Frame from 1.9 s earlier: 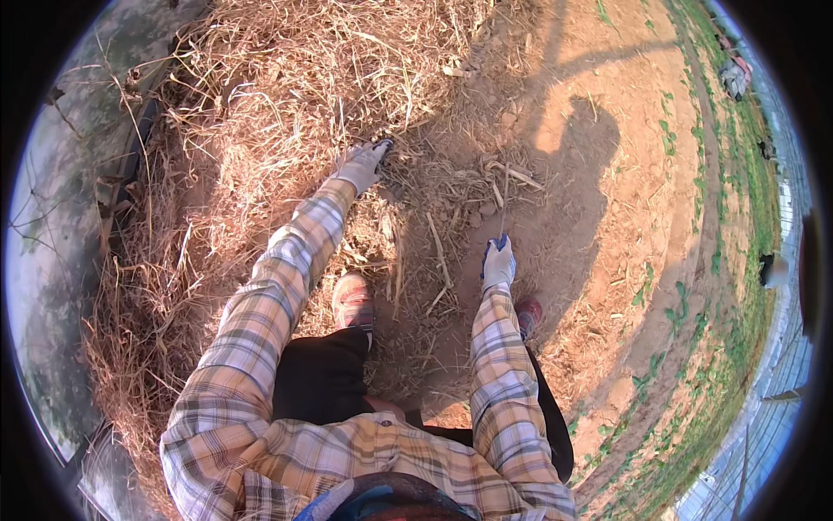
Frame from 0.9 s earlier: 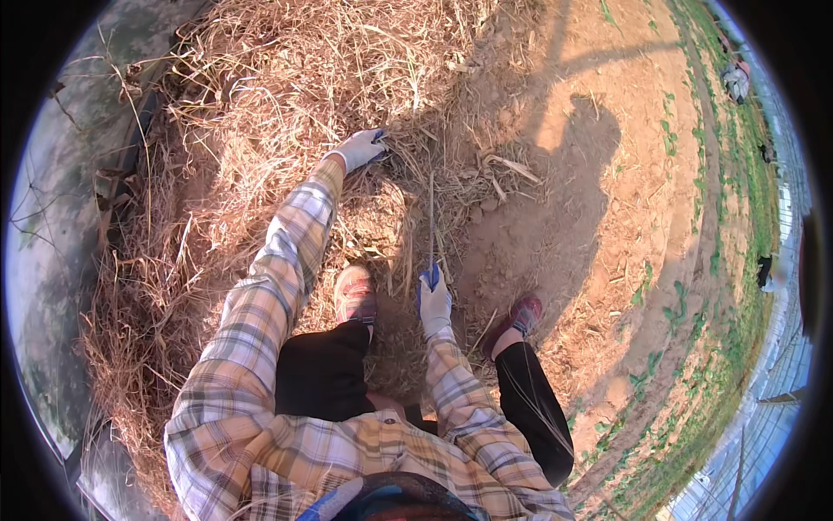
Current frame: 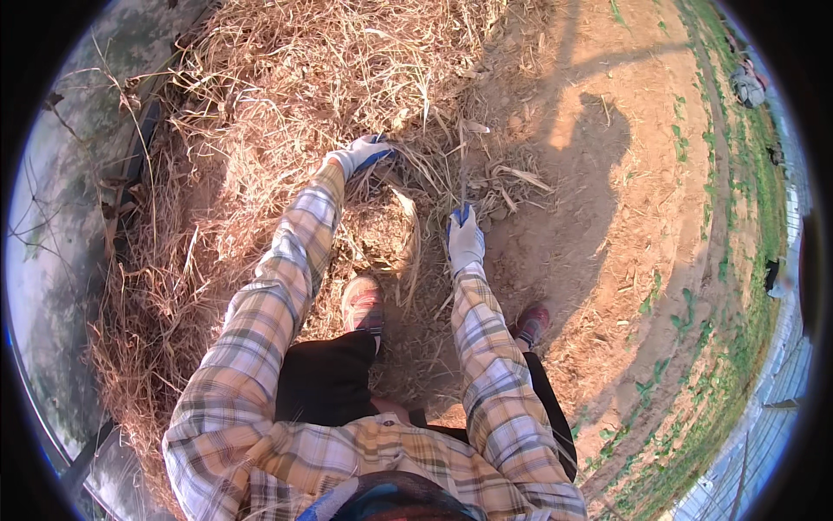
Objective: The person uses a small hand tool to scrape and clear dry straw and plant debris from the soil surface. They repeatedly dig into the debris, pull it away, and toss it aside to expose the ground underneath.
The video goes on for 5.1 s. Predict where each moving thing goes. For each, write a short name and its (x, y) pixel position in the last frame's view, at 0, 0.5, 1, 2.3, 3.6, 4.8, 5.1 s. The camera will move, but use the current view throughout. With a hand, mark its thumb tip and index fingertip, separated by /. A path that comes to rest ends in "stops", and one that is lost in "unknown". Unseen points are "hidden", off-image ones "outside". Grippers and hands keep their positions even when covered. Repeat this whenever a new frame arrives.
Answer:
small hand hoe with blue handle: (463, 176) (459, 209) (483, 188) (466, 244) (457, 232) (463, 261) (448, 262)
bunch of long dry straw: (398, 143) (400, 148) (417, 140) (439, 149) (391, 175) (178, 237) (158, 302)
left hand: (391, 147)/(381, 147) (393, 149)/(383, 150) (447, 213)/(456, 174) (445, 169)/(435, 156) (385, 206)/(401, 195) (159, 272)/(147, 263) (172, 329)/(156, 305)
right hand: (450, 218)/(466, 209) (451, 254)/(461, 247) (469, 230)/(482, 222) (453, 283)/(463, 275) (443, 275)/(445, 273) (440, 298)/(433, 297) (433, 300)/(427, 302)

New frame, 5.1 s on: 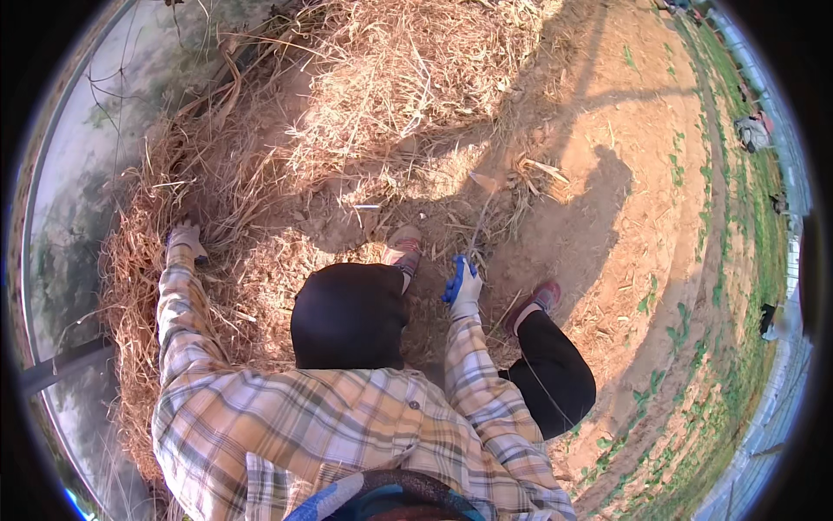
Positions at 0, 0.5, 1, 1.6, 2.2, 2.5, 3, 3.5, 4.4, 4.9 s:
small hand hoe with blue handle: (479, 225) (468, 231) (434, 206) (432, 232) (463, 232) (482, 231) (468, 258) (470, 261) (481, 241) (504, 232)
clump of dry straw: (358, 150) (358, 150) (378, 157) (250, 159) (239, 166) hidden hidden hidden hidden hidden
clump of dry straw: hidden hidden hidden hidden hidden (408, 115) (408, 115) (455, 106) (282, 143) (203, 195)
left hand: (202, 250)/(193, 225) (397, 199)/(407, 162) (392, 187)/(395, 180) (256, 182)/(259, 176) (283, 196)/(270, 176) (408, 190)/(412, 164) (435, 125)/(460, 100) (453, 130)/(448, 129) (284, 167)/(279, 160) (228, 225)/(215, 211)
right hand: (463, 257)/(456, 261) (457, 263)/(452, 269) (427, 247)/(431, 250) (431, 272)/(426, 275) (456, 264)/(449, 268) (466, 262)/(459, 263) (454, 277)/(450, 282) (457, 279)/(451, 286) (464, 266)/(456, 272) (489, 257)/(483, 263)

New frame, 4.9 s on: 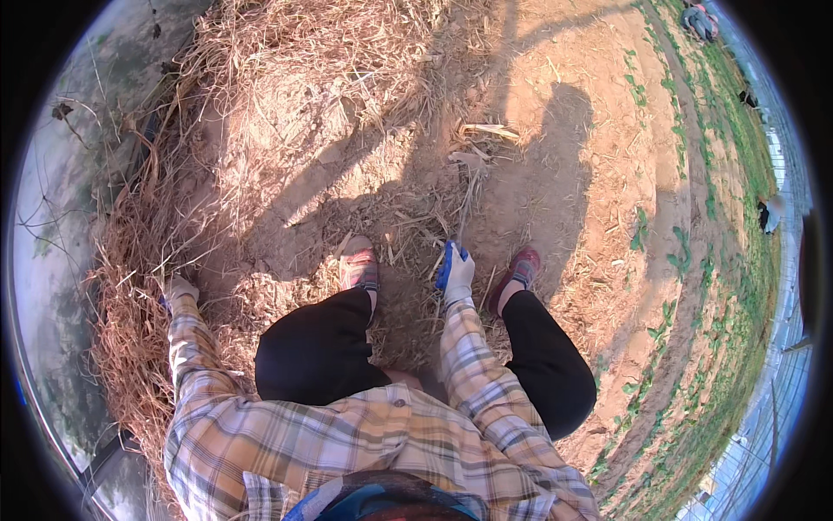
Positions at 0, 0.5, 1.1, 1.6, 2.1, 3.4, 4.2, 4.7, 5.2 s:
small hand hoe with blue handle: (465, 211) (505, 145) (438, 212) (416, 250) (440, 240) (448, 228) (440, 216) (450, 228) (461, 233)
bunch of pale dry stalks and husks: (488, 133) (488, 133) (447, 174) (413, 218) (403, 246) (216, 196) (164, 276) hidden hidden
left hand: (194, 287)/(179, 277) (345, 279)/(339, 252) (399, 255)/(389, 209) (388, 240)/(389, 197) (381, 250)/(395, 222) (210, 222)/(195, 203) (191, 282)/(162, 273) (259, 244)/(246, 214) (316, 265)/(303, 240)
right hand: (455, 243)/(452, 250) (496, 171)/(505, 178) (428, 253)/(441, 249) (415, 293)/(419, 290) (433, 278)/(443, 274) (438, 270)/(437, 268) (435, 265)/(435, 259) (445, 263)/(439, 264) (460, 265)/(446, 262)

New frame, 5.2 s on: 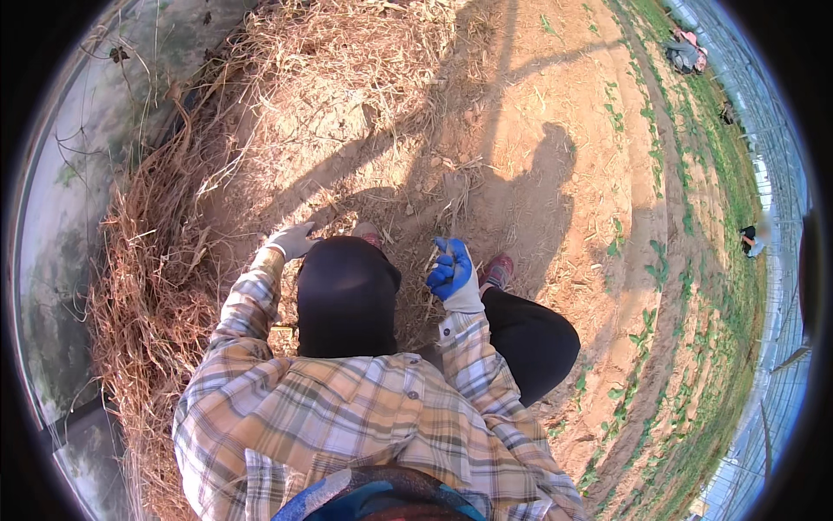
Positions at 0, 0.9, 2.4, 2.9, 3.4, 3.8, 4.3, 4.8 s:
small hand hoe with blue handle: (454, 215) (447, 209) (499, 136) (527, 151) (497, 147) (516, 142) (485, 148) (453, 160)
left hand: (324, 243)/(313, 224) (321, 209)/(312, 190) (267, 268)/(256, 266) (285, 255)/(270, 253) (275, 247)/(270, 245) (274, 242)/(270, 241) (279, 250)/(273, 246) (278, 248)/(273, 246)
right hand: (453, 241)/(441, 241) (443, 234)/(433, 233) (524, 149)/(526, 147) (542, 171)/(547, 171) (523, 163)/(525, 161) (536, 166)/(539, 159) (490, 165)/(499, 165) (461, 176)/(470, 179)

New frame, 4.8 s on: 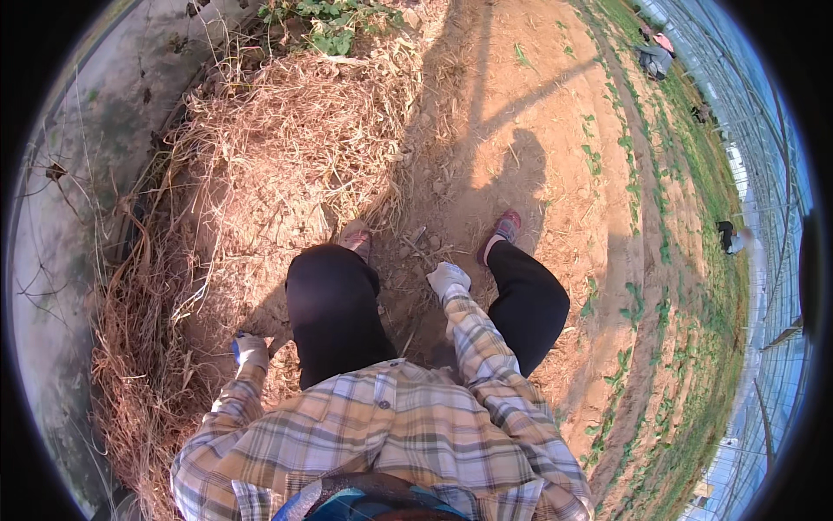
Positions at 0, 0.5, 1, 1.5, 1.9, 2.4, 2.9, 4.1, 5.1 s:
small hand hoe with blue handle: (422, 257) (435, 221) (436, 216) (421, 177) (418, 233) (422, 186) (416, 218) (423, 212) (418, 210)
tuft of dry grass: hidden (410, 148) (410, 148) (410, 148) (410, 148) (410, 148) (410, 148) (399, 168) (396, 168)
left hand: (259, 348)/(253, 344) (293, 277)/(282, 268) (398, 224)/(405, 204) (375, 192)/(384, 182) (366, 187)/(379, 176) (372, 189)/(375, 178) (367, 185)/(370, 171) (382, 194)/(393, 178) (383, 205)/(385, 199)
right hand: (430, 277)/(440, 275) (438, 248)/(445, 246) (432, 249)/(437, 246) (419, 210)/(431, 200) (416, 272)/(429, 260) (424, 219)/(434, 212) (412, 257)/(427, 244) (420, 251)/(435, 239) (417, 249)/(428, 242)

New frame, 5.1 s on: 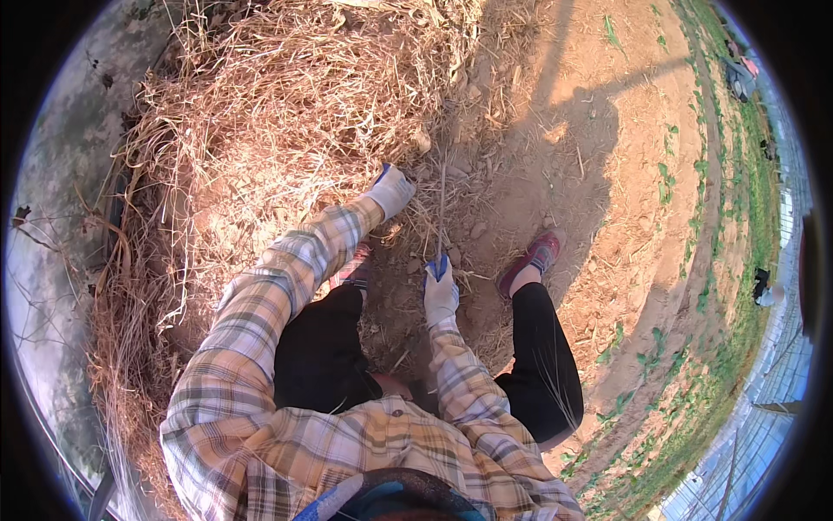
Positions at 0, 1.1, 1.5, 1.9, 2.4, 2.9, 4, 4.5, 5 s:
small hand hoe with blue handle: (441, 215) (447, 211) (425, 251) (474, 228) (440, 225) (418, 255) (471, 234) stops
tuft of dry grass: (410, 182) (411, 192) (406, 190) (409, 192) (397, 196) (387, 204) (418, 187) (428, 181) (405, 171)
left hand: (399, 199)/(404, 189) (400, 201)/(400, 197) (395, 199)/(394, 196) (394, 199)/(397, 194) (383, 203)/(385, 198) (368, 212)/(374, 201) (413, 178)/(438, 174) (410, 191)/(415, 187) (379, 171)/(382, 165)
right hand: (430, 268)/(446, 256) (435, 265)/(454, 252) (412, 306)/(427, 293) (449, 268)/(448, 269) (427, 268)/(429, 269) (410, 304)/(415, 306) (451, 270)/(439, 273) stops

